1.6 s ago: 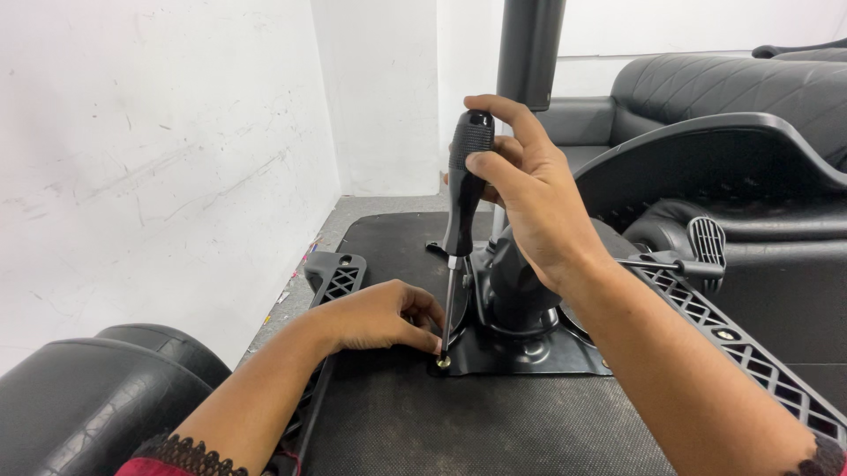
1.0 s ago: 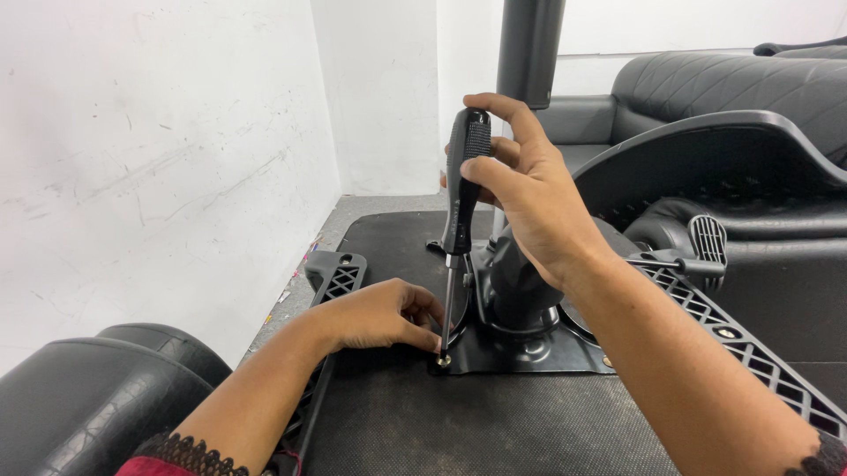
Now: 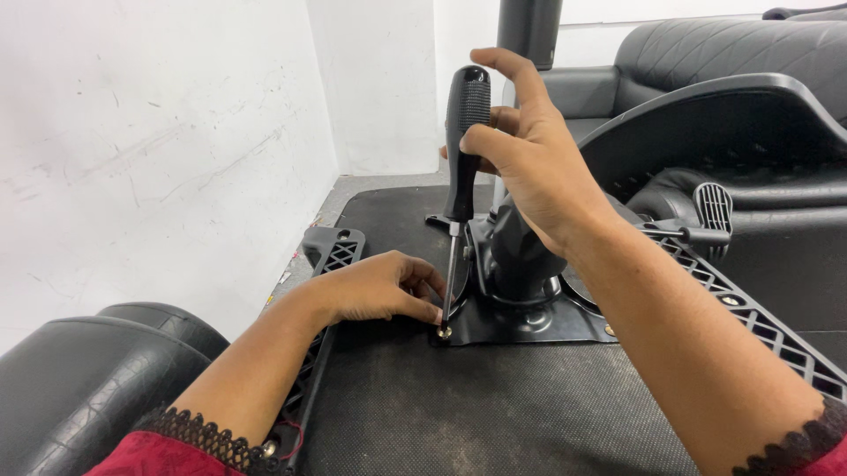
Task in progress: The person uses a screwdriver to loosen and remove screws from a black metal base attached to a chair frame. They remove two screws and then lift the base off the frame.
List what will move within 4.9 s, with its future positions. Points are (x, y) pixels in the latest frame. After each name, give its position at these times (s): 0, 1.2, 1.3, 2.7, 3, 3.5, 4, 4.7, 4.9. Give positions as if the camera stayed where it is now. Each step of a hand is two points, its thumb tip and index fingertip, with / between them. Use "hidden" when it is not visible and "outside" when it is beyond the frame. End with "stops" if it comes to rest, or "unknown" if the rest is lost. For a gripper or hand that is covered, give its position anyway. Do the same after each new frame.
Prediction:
right hand: (466, 144)/(481, 61) (468, 121)/(474, 64) (453, 128)/(481, 65) (449, 141)/(473, 57) (439, 149)/(477, 60) (452, 140)/(479, 56) (455, 141)/(495, 52) (452, 138)/(497, 52) (461, 134)/(487, 40)

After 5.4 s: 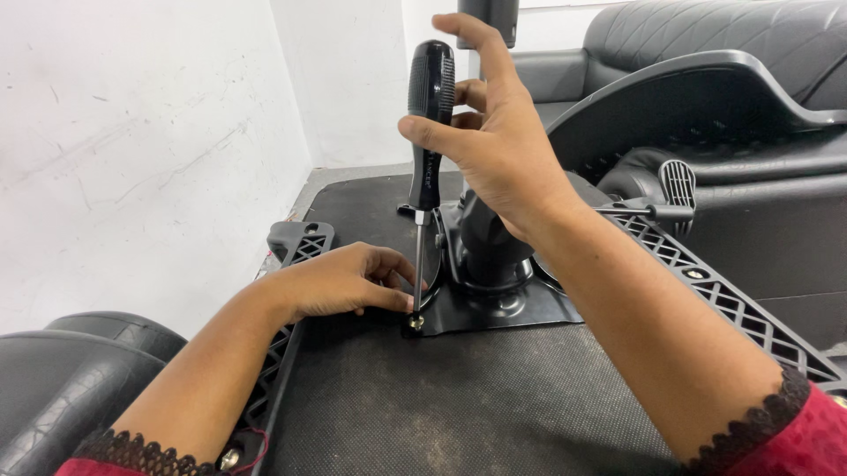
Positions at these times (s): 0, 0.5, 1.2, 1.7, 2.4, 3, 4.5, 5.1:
right hand: (406, 131)/(441, 32) (400, 143)/(432, 39) (401, 138)/(434, 33) (396, 144)/(431, 37) (399, 140)/(435, 32) (399, 136)/(430, 34) (405, 150)/(431, 30) (401, 151)/(418, 24)

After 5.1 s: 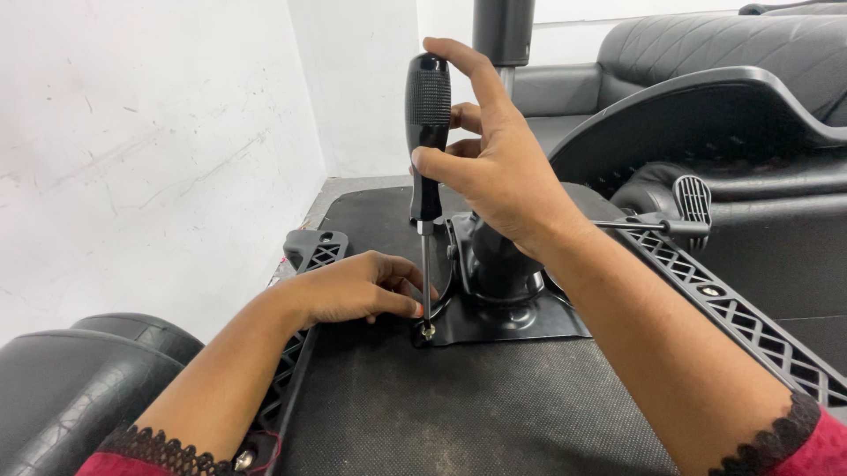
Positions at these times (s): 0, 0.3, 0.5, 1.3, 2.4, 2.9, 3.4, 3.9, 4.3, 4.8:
left hand: (422, 309)/(426, 302) (419, 309)/(427, 302) (419, 309)/(427, 301) (420, 308)/(423, 301) (418, 273)/(440, 272) (428, 250)/(436, 244) (440, 265)/(413, 253) (429, 263)/(439, 243) (433, 265)/(424, 250) (451, 279)/(426, 266)
right hand: (416, 164)/(435, 43) (397, 171)/(434, 40) (413, 170)/(449, 40) (398, 168)/(444, 55) (392, 176)/(434, 80) (408, 175)/(428, 85) (398, 181)/(429, 100) (401, 174)/(429, 94) (395, 181)/(431, 112) (390, 188)/(426, 139)

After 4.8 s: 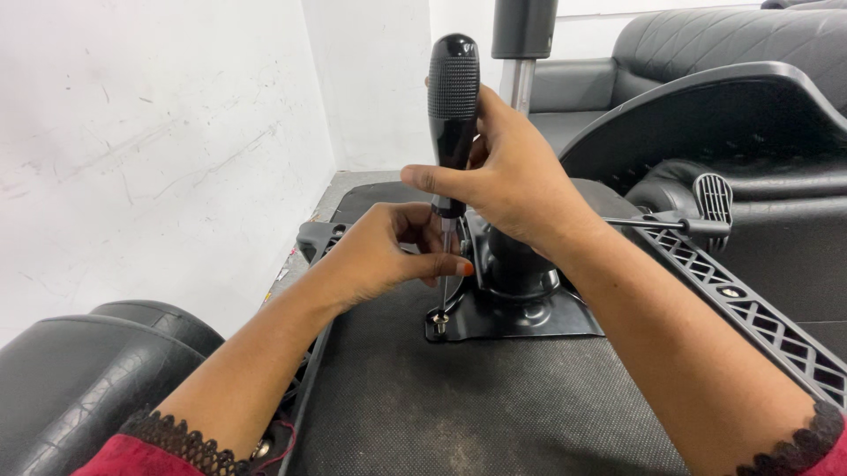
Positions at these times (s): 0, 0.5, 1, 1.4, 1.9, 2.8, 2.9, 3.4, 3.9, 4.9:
black-handled screwdriver: (450, 184) (442, 184) (442, 182) (409, 153) (403, 171) (400, 144) (410, 144) (519, 174) (658, 214) outside
brass-coloured screw: (439, 321) (439, 322) (441, 321) (442, 320) (442, 316) (493, 317) (524, 324) (604, 299) hidden hidden
left hand: (466, 273)/(440, 260) (456, 246)/(453, 248) (452, 259)/(439, 251) (429, 214)/(422, 212) (420, 218)/(420, 219) (417, 195)/(426, 201) (430, 197)/(438, 206) (528, 245)/(531, 247) (644, 271)/(651, 273) outside
right hand: (407, 181)/(443, 132) (414, 175)/(457, 115) (408, 175)/(439, 132) (412, 179)/(461, 102) (431, 341)/(471, 324) (492, 336)/(504, 328) (526, 344)/(518, 336) (604, 310)/(592, 308) (627, 298)/(619, 295) outside/(820, 300)

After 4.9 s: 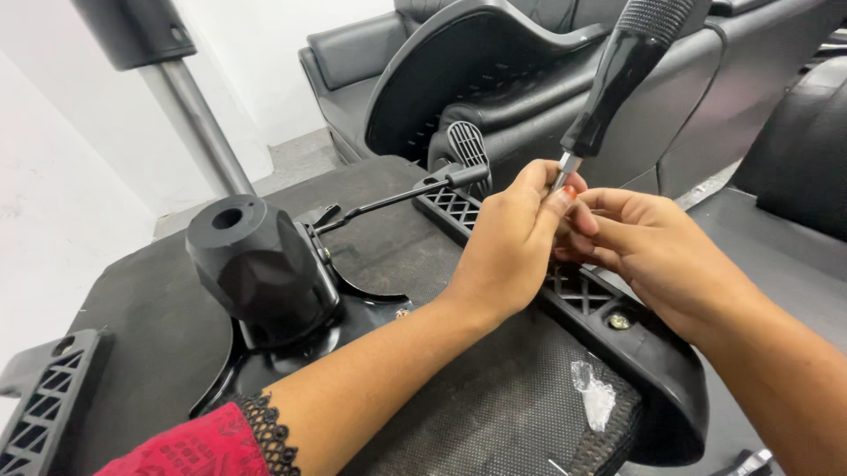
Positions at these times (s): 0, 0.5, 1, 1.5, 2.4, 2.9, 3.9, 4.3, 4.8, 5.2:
black-handled screwdriver: (586, 132) (676, 151) (680, 159) (615, 131) (432, 171) (366, 173) (340, 191) stops
left hand: (565, 190)/(579, 194) (642, 194)/(655, 204) (639, 205)/(654, 212) (583, 182)/(596, 188) (441, 250)/(420, 237) (278, 250)/(278, 212) (283, 275)/(249, 203) stops
right hand: (573, 205)/(555, 221) (667, 296)/(668, 296) (714, 359)/(717, 362) (663, 140)/(627, 157) (388, 64)/(403, 94) (331, 49)/(343, 78) (303, 72)/(309, 104) (301, 74)/(308, 101) (310, 70)/(310, 99) (304, 73)/(307, 104)

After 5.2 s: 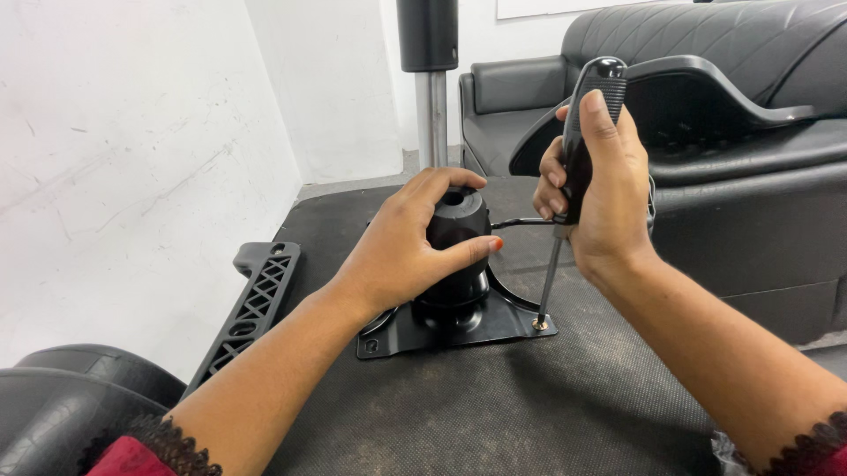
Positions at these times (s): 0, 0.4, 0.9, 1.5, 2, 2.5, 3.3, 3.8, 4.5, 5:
black-handled screwdriver: (570, 198) (546, 198) (528, 200) (548, 198) (545, 199) (547, 196) (551, 199) (552, 199) (560, 196) (561, 196)
right hand: (601, 97)/(563, 120) (547, 113)/(521, 122) (499, 185)/(511, 134) (530, 197)/(535, 154) (540, 202)/(538, 153) (521, 182)/(554, 59) (532, 86)/(536, 112) (572, 80)/(537, 134) (575, 99)/(534, 123) (559, 111)/(540, 107)

